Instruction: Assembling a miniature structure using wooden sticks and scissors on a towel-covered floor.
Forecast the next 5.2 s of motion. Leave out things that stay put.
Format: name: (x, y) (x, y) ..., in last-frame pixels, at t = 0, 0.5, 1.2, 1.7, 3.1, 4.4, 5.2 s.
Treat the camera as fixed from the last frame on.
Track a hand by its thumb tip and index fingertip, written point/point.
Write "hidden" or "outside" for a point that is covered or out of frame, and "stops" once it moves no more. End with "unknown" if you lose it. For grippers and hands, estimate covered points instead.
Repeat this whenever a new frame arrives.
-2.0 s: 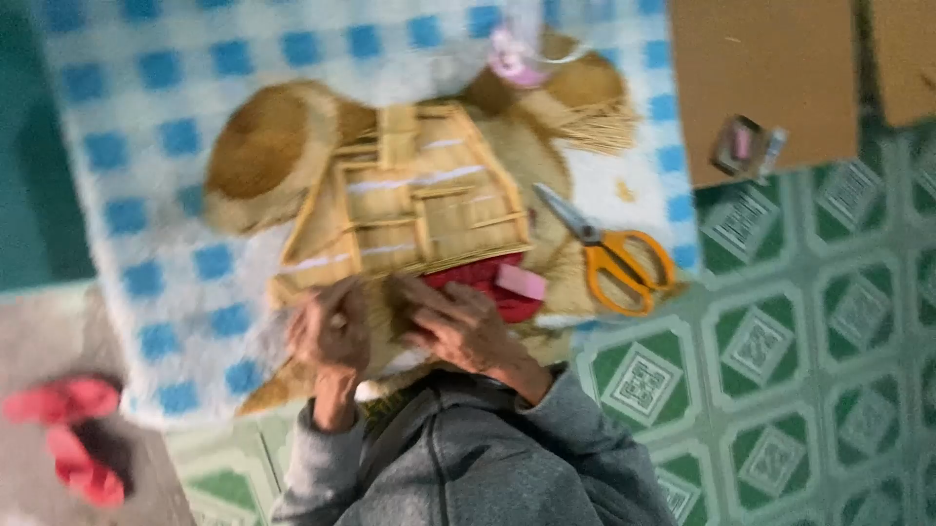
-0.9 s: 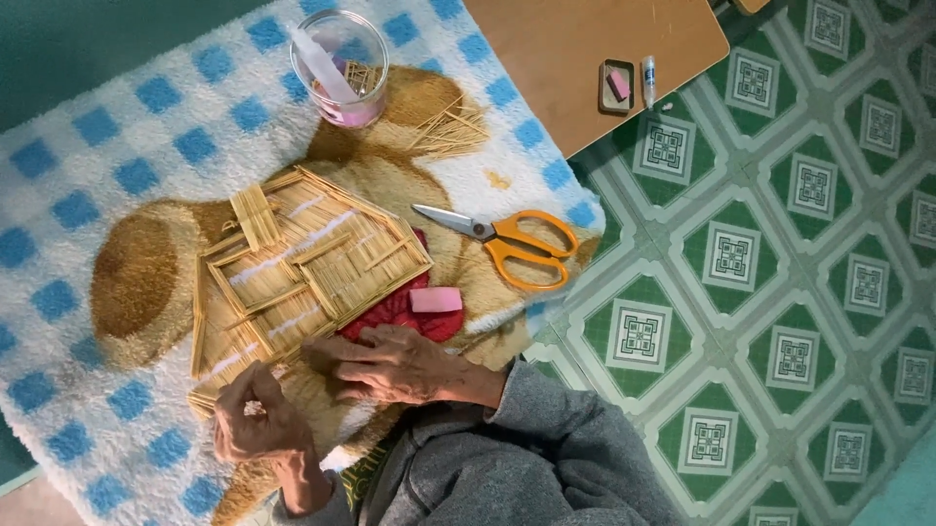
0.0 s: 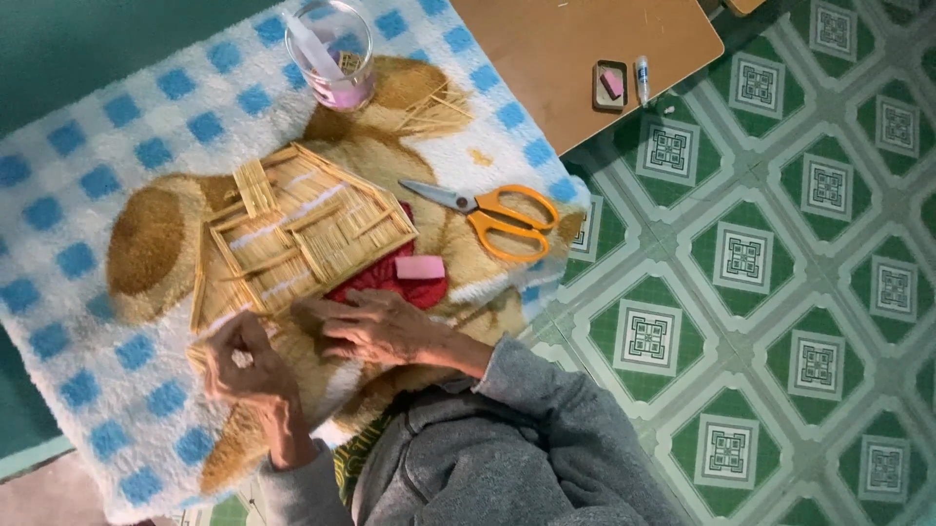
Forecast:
left hand: (237, 315)/(248, 318) (238, 324)/(244, 325) (243, 321)/(240, 322) (245, 318)/(239, 319) (233, 328)/(228, 321) (238, 325)/(236, 324) (240, 326)/(231, 331)
right hand: (329, 357)/(321, 332) (317, 362)/(322, 347) (297, 368)/(311, 355) (303, 367)/(315, 352) (253, 316)/(246, 312) stops

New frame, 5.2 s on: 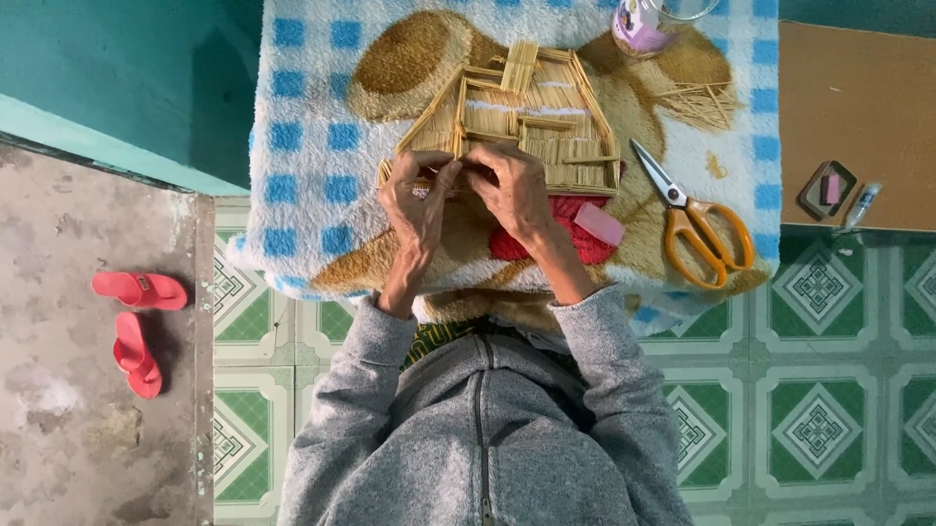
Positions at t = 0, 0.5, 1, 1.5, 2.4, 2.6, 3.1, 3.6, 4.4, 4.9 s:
left hand: (459, 163)/(449, 163) (451, 158)/(449, 162) (453, 158)/(451, 159) (447, 155)/(451, 151) (442, 153)/(451, 149) (437, 152)/(446, 146) (443, 153)/(454, 151) (438, 154)/(454, 152) (423, 158)/(437, 165) (453, 160)/(453, 159)
right hand: (465, 169)/(466, 162) (464, 170)/(468, 162) (466, 175)/(470, 163) (464, 172)/(466, 162) (492, 183)/(493, 175) (489, 177)/(490, 169) (470, 166)/(468, 141) (460, 161)/(461, 153) stops

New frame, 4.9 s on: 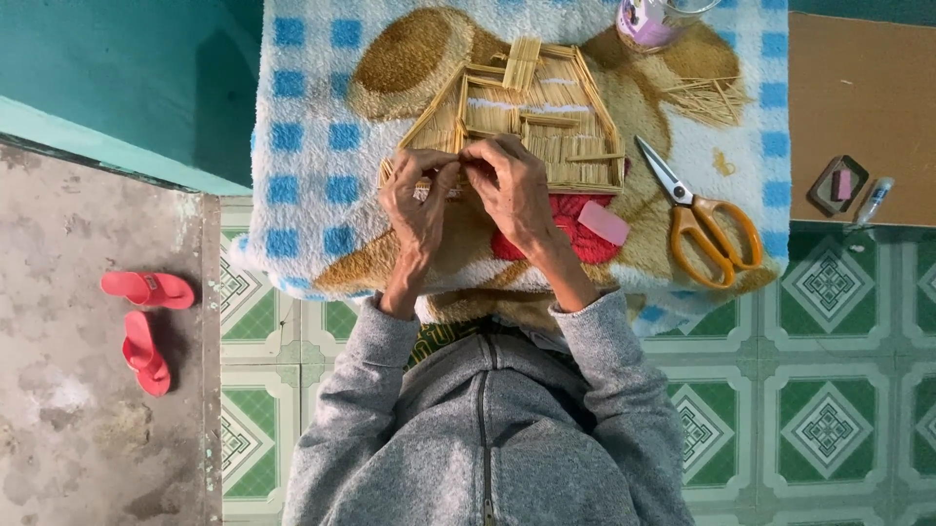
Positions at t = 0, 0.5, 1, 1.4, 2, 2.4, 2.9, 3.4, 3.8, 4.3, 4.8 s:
thin wooden stick: hidden hidden hidden hidden hidden hidden (534, 226) (534, 226) (534, 226) (532, 217) (523, 201)
left hand: (453, 161)/(453, 159) (462, 162)/(457, 158) (462, 160)/(456, 159) (462, 157)/(455, 158) (464, 157)/(457, 157) (460, 156)/(456, 157) (466, 157)/(459, 157) (460, 155)/(453, 159) (461, 151)/(452, 152) (463, 146)/(457, 149) (464, 142)/(459, 141)
right hand: (467, 162)/(463, 157) (468, 164)/(467, 152) (487, 166)/(482, 150) (486, 175)/(473, 147) (489, 177)/(469, 144) (485, 183)/(468, 145) (556, 189)/(553, 173) (606, 231)/(615, 216) (574, 206)/(575, 204) (560, 217)/(561, 214) (545, 209)/(545, 201)

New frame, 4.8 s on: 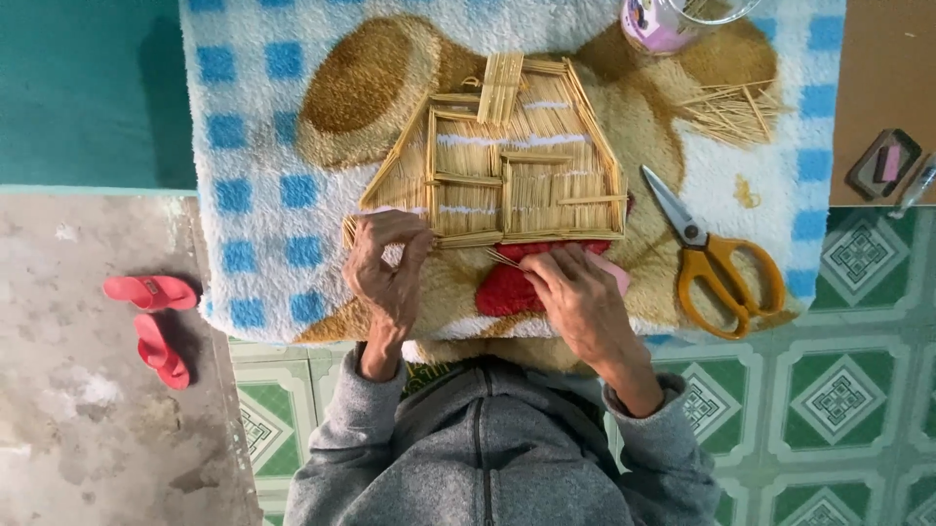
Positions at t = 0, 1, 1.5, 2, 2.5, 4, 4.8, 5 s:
thin wooden stick: (506, 260) (439, 234) hidden hidden hidden (454, 223) (452, 234) (453, 235)
left hand: (426, 227)/(421, 224) (429, 225)/(421, 226) (427, 225)/(422, 226) (429, 227)/(422, 228) (429, 228)/(422, 228) (427, 242)/(418, 239) (431, 249)/(421, 252) (429, 250)/(422, 253)
right hand: (529, 273)/(529, 269) (444, 237)/(447, 231) (453, 230)/(450, 225) (440, 231)/(446, 229) (436, 238)/(444, 230) (470, 237)/(464, 240) (473, 249)/(465, 260) (462, 255)/(457, 259)

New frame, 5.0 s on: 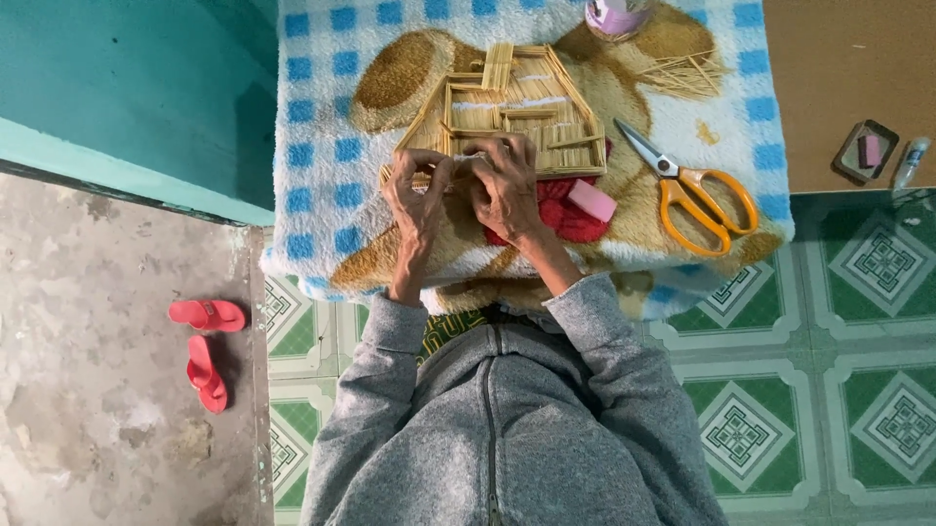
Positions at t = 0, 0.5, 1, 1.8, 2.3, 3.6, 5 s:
right hand: (475, 177)/(470, 171) (467, 179)/(469, 171) (455, 183)/(464, 174) (445, 181)/(458, 177) (450, 182)/(458, 176) (453, 174)/(459, 166) (461, 178)/(477, 174)

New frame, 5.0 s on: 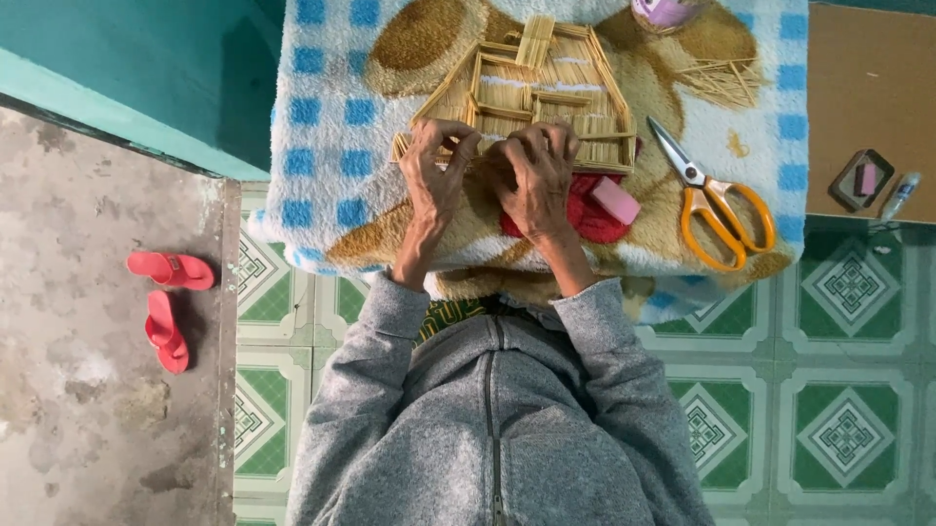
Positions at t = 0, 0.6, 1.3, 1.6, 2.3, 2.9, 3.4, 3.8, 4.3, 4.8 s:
thin wooden stick: hidden hidden (538, 200) (538, 200) (538, 200) (539, 185) (488, 133) (481, 132) (478, 130) (474, 129)
left hand: (477, 133)/(471, 136) (479, 132)/(470, 134) (474, 130)/(472, 132) (475, 130)/(472, 132) (474, 130)/(468, 133) (479, 132)/(472, 132) (476, 130)/(473, 130) (466, 128)/(473, 129) (461, 130)/(473, 127) (453, 130)/(467, 124)
right hand: (486, 161)/(506, 159) (481, 155)/(506, 160) (589, 342)/(546, 341) outside (540, 222)/(549, 195) (555, 184)/(549, 178) (500, 150)/(497, 144) (491, 145)/(488, 134) (481, 144)/(484, 136) (477, 146)/(484, 139)

